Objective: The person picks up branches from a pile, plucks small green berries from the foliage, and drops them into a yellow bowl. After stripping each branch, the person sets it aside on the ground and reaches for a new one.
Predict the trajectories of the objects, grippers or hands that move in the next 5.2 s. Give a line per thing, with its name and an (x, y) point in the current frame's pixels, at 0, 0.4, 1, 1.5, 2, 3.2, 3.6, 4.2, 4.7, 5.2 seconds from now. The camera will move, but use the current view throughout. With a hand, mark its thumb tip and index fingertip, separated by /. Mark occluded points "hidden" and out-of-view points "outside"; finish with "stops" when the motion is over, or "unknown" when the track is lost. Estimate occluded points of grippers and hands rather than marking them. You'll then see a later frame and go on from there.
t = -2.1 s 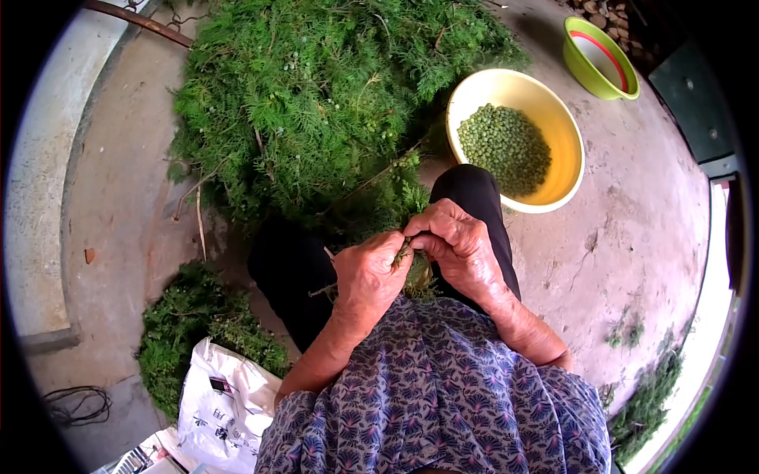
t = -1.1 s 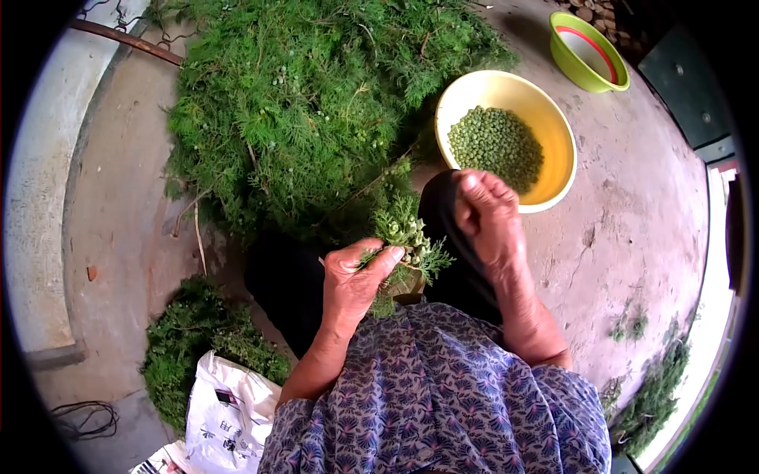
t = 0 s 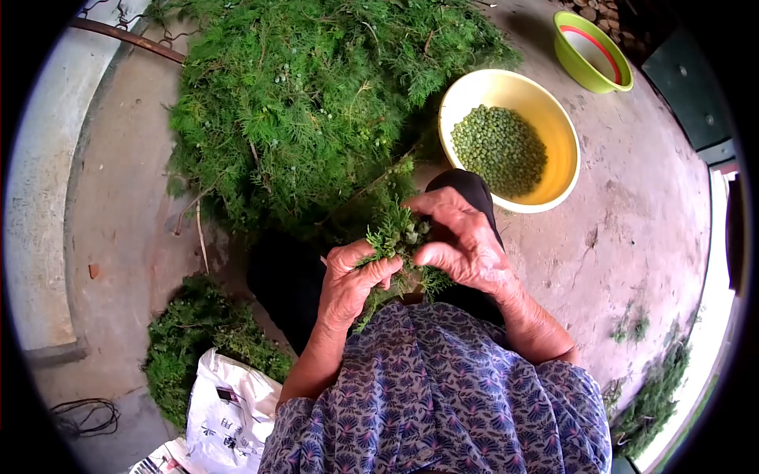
small cypress sprig: (400, 245) (397, 245) (405, 252) (398, 252) (395, 255) (380, 239) (377, 238) (384, 235) (381, 229) (380, 239)
left hand: (397, 263)/(399, 256) (400, 263)/(403, 256) (398, 261)/(394, 260) (390, 262)/(392, 251) (388, 262)/(393, 251) (382, 255)/(381, 250) (385, 254)/(382, 244) (378, 244)/(378, 237) (374, 234)/(375, 222) (373, 240)/(378, 225)
right hand: (415, 262)/(419, 208) (408, 252)/(417, 223) (453, 196)/(450, 193) (420, 227)/(410, 222) (423, 215)/(410, 203) (414, 260)/(417, 230) (395, 252)/(404, 230) (512, 155)/(507, 159) (564, 142)/(556, 139) (409, 251)/(399, 210)

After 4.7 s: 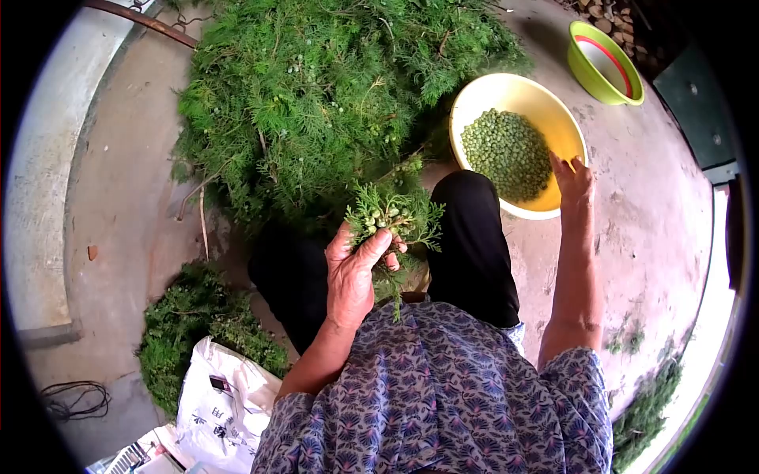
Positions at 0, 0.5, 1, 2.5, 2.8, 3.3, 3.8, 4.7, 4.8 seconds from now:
small cypress sprig: (393, 225) (391, 235) (391, 241) (404, 239) (415, 238) (394, 247) (385, 256) (350, 246) (344, 251)
left hand: (385, 230)/(387, 218) (384, 236)/(389, 221) (390, 244)/(397, 229) (394, 247)/(399, 232) (402, 243)/(407, 232) (395, 245)/(394, 240) (391, 247)/(395, 246) (339, 238)/(356, 233) (330, 237)/(351, 230)
right hand: (574, 152)/(566, 148) (420, 249)/(411, 207) (404, 254)/(399, 228) (556, 140)/(569, 134) (500, 170)/(499, 148) (406, 254)/(405, 223) (402, 254)/(397, 231) (542, 144)/(542, 127) (563, 148)/(569, 133)

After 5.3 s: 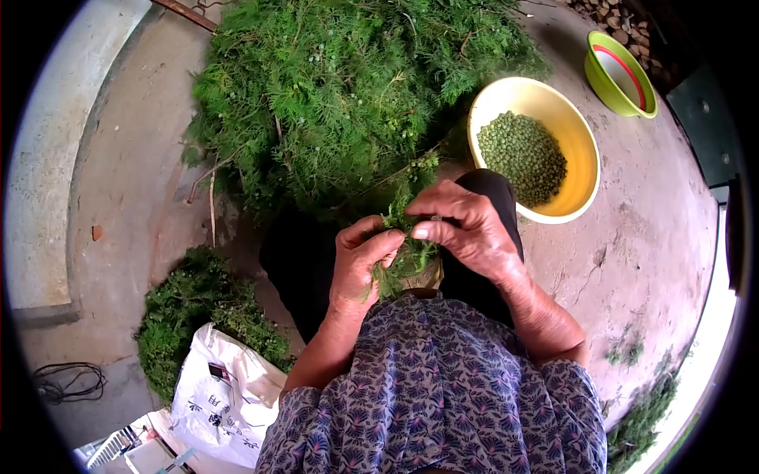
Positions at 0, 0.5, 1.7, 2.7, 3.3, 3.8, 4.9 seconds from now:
small cypress sprig: (400, 244) (336, 238) (671, 241) hidden hidden hidden hidden
long cypress branch with berries: (409, 166) (409, 166) (409, 166) (409, 166) (415, 177) (363, 100) (314, 74)
left hand: (394, 236)/(398, 234) (319, 221)/(335, 212) (250, 197)/(256, 188) (242, 118)/(250, 116) (244, 110)/(250, 108) (275, 104)/(279, 98) (316, 75)/(319, 76)
right hand: (416, 232)/(410, 212) (533, 150)/(524, 146) (667, 296)/(664, 294) (415, 174)/(410, 173) (413, 173)/(411, 175) (355, 112)/(353, 115) (327, 65)/(324, 53)

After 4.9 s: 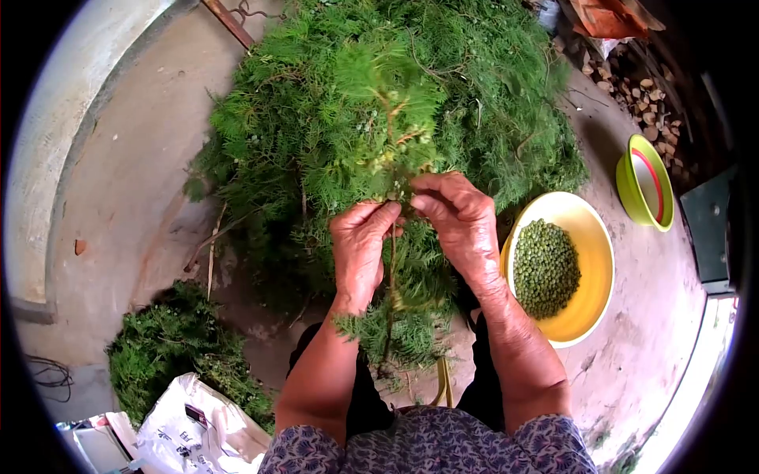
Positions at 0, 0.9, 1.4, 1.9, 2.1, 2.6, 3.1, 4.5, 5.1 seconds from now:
long cypress branch with berries: (394, 207) (402, 207) (404, 213) (389, 217) (389, 217) (385, 221) (383, 222) (382, 219) (376, 219)
handful of green berries: hidden hidden hidden hidden hidden hidden hidden (430, 199) (450, 196)
left hand: (393, 205)/(395, 205) (403, 210)/(399, 220) (402, 210)/(404, 212) (387, 203)/(388, 203) (384, 206)/(390, 202) (402, 205)/(404, 209) (398, 205)/(399, 210) (390, 201)/(379, 233) (378, 197)/(371, 234)
right hand: (415, 204)/(417, 185) (405, 207)/(407, 194) (421, 194)/(419, 197) (448, 183)/(439, 189) (429, 196)/(423, 192) (413, 205)/(410, 204) (415, 206)/(411, 205) (419, 208)/(426, 194) (459, 181)/(454, 177)

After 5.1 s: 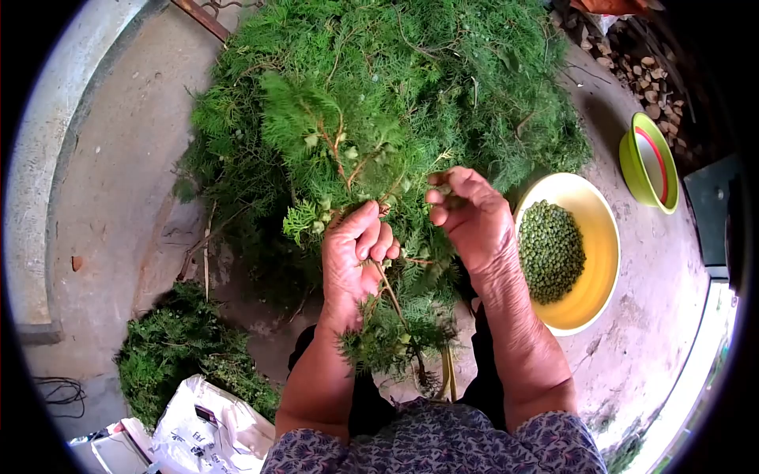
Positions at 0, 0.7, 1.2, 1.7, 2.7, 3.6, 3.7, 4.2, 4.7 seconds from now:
handful of green berries: (445, 192) (449, 217) hidden hidden (454, 185) (434, 194) (427, 204) hidden hidden
left hand: (364, 197)/(357, 240) (371, 206)/(365, 250) (370, 207)/(364, 249) (368, 201)/(361, 254) (367, 197)/(375, 199) (371, 199)/(365, 185) (375, 195)/(369, 185) (387, 207)/(374, 186) (385, 209)/(393, 198)
right hand: (455, 174)/(449, 169) (444, 178)/(440, 185) (410, 218)/(400, 192) (402, 219)/(394, 207) (454, 178)/(450, 165) (422, 208)/(417, 198) (415, 214)/(410, 204) (410, 222)/(405, 216) (429, 190)/(423, 189)

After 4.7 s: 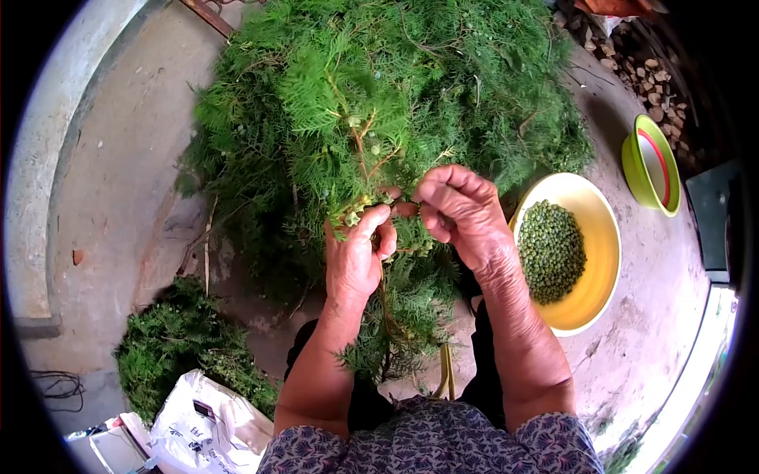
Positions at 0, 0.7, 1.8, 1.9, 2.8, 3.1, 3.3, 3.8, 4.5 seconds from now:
long cypress branch with berries: (371, 216) (373, 219) (393, 209) (401, 211) (427, 236) (429, 237) (429, 237) (431, 234) (391, 233)
left hand: (385, 205)/(393, 194) (386, 204)/(396, 196) (389, 197)/(392, 188) (395, 197)/(398, 187) (426, 218)/(434, 219) (425, 220)/(435, 224) (427, 224)/(436, 231) (430, 221)/(435, 229) (377, 190)/(386, 198)
right hand: (429, 186)/(423, 185) (419, 196)/(414, 190) (609, 203)/(607, 198) (602, 190)/(602, 180) (420, 224)/(419, 201) (429, 217)/(430, 199) (436, 215)/(431, 201) (437, 224)/(438, 209) (585, 204)/(590, 184)

